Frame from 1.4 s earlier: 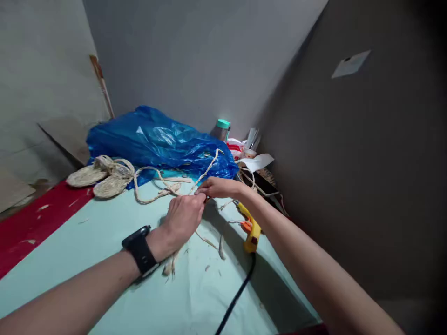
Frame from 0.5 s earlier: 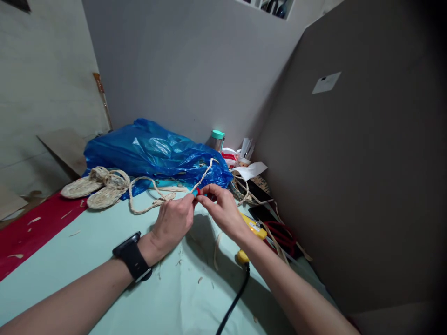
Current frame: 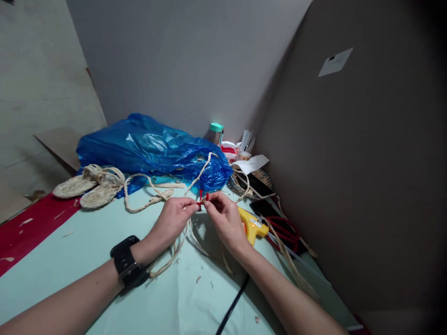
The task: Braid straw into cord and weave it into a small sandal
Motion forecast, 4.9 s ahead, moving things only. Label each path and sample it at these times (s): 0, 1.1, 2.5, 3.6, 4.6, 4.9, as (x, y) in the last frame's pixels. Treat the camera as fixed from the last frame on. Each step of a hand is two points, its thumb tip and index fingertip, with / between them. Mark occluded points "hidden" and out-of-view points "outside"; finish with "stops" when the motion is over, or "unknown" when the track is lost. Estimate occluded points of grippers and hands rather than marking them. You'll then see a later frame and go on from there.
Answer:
partly braided straw strands: (187, 226) (182, 229) (193, 230) (195, 226) (196, 235) (194, 232)
left hand: (201, 205)/(201, 214) (203, 208)/(198, 212) (204, 209)/(204, 210) (191, 234)/(192, 250) (202, 227)/(193, 239) (201, 228)/(198, 239)
right hand: (207, 201)/(205, 203) (208, 215)/(202, 217) (194, 212)/(193, 213) (195, 221)/(196, 234) (204, 228)/(206, 238) (197, 241)/(195, 249)

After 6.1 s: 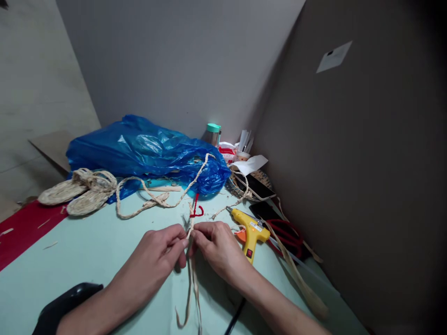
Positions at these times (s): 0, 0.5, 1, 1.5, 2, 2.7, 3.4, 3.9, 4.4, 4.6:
left hand: (189, 239)/(183, 260) (186, 224)/(182, 235) (194, 233)/(190, 237) (197, 238)/(183, 250) (194, 230)/(185, 242) (191, 249)/(181, 274) (195, 234)/(193, 234) (193, 243)/(184, 259) (195, 244)/(187, 254) (197, 244)/(195, 254)
right hand: (195, 234)/(197, 252) (191, 233)/(187, 248) (193, 240)/(198, 256) (198, 247)/(205, 265) (196, 226)/(207, 244) (193, 233)/(194, 254) (189, 235)/(187, 254) (198, 247)/(197, 262) (181, 267)/(184, 264) (200, 235)/(202, 250)

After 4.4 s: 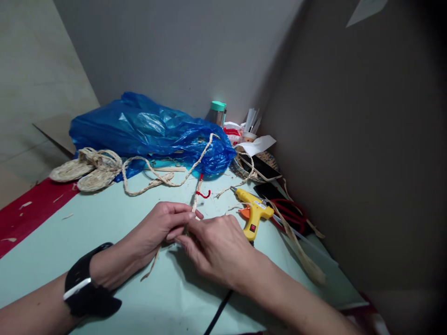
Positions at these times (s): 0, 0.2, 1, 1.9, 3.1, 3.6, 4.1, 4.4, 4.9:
partly braided straw strands: (192, 218) (192, 226) (202, 222) (200, 222) (197, 229) (200, 228) (201, 224) (202, 230) (200, 232)
left hand: (200, 218)/(193, 226) (202, 217)/(200, 226) (200, 227)/(196, 246) (206, 217)/(204, 219) (205, 222)/(204, 233) (201, 220)/(196, 228) (199, 250)/(203, 266) (195, 208)/(196, 212) (205, 221)/(201, 227)
right hand: (187, 237)/(190, 236) (205, 210)/(206, 223) (203, 213)/(204, 235) (200, 224)/(198, 240) (197, 217)/(200, 234) (200, 214)/(208, 236) (199, 218)/(198, 236) (198, 217)/(198, 236) (197, 230)/(195, 241)

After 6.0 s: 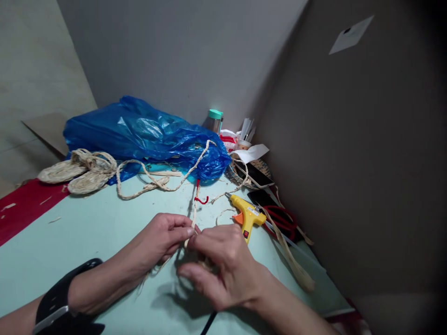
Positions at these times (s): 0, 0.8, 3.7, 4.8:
partly braided straw strands: (190, 234) (191, 235) (203, 226) (187, 236)
left hand: (200, 229)/(193, 240) (193, 239)/(194, 248) (207, 230)/(194, 235) (182, 235)/(179, 254)
right hand: (181, 264)/(194, 269) (193, 230)/(203, 247) (161, 283)/(163, 272) (189, 223)/(188, 250)

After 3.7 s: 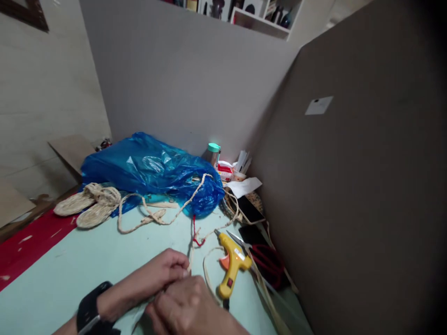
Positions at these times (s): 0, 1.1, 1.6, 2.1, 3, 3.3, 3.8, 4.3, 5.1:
partly braided straw strands: (189, 270) (173, 282) (177, 291) (177, 288) (178, 265) (177, 267) (176, 269) stops
left hand: (192, 276)/(180, 280) (168, 282)/(163, 302) outside (153, 334)/outside (186, 278)/(171, 284) (187, 278)/(173, 281) (183, 274)/(173, 283) (178, 274)/(173, 284) (177, 277)/(174, 285)
right hand: (142, 334)/(147, 321) (177, 267)/(173, 296) (178, 271)/(167, 278) (179, 269)/(168, 280) (174, 288)/(173, 275) (176, 284)/(174, 273) (177, 280)/(172, 274) (185, 264)/(182, 264) (163, 203)/(167, 195)

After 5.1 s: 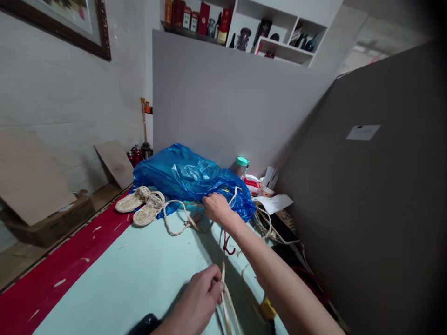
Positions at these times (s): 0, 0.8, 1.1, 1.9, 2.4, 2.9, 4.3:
partly braided straw strands: (223, 279) (224, 288) (219, 286) (223, 295) (225, 297) (222, 294) (221, 289)
short pale straw strip: hidden (228, 232) (220, 243) (228, 270) (225, 268) (220, 267) (197, 216)
left hand: (222, 284)/(221, 291) (233, 285)/(226, 291) (228, 280)/(221, 259) (236, 278)/(226, 290) (240, 288)/(238, 287) (234, 287)/(226, 287) (237, 286)/(230, 282)
right hand: (200, 210)/(202, 202) (239, 246)/(235, 245) (236, 265)/(239, 269) (238, 291)/(240, 296) (234, 286)/(235, 288) (236, 279)/(237, 281) (286, 274)/(288, 267)

